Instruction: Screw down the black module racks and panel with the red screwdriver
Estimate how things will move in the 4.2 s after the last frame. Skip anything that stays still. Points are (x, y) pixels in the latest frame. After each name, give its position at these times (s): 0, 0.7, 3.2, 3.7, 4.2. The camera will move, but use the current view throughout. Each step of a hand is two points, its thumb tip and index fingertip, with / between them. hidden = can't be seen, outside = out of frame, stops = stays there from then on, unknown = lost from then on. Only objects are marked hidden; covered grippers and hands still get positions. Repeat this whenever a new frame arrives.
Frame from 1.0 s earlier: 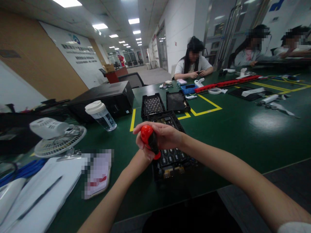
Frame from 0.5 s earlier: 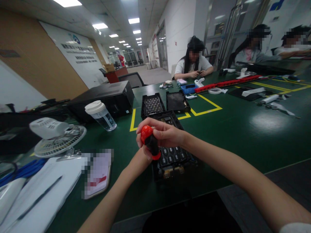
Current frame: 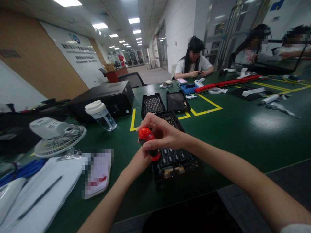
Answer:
left hand: (143, 150)/(146, 144) (145, 145)/(146, 137) (140, 144)/(146, 140) unknown
right hand: (133, 149)/(133, 130) (117, 156)/(129, 134) (137, 132)/(132, 131) (134, 137)/(124, 140) (131, 137)/(126, 137)

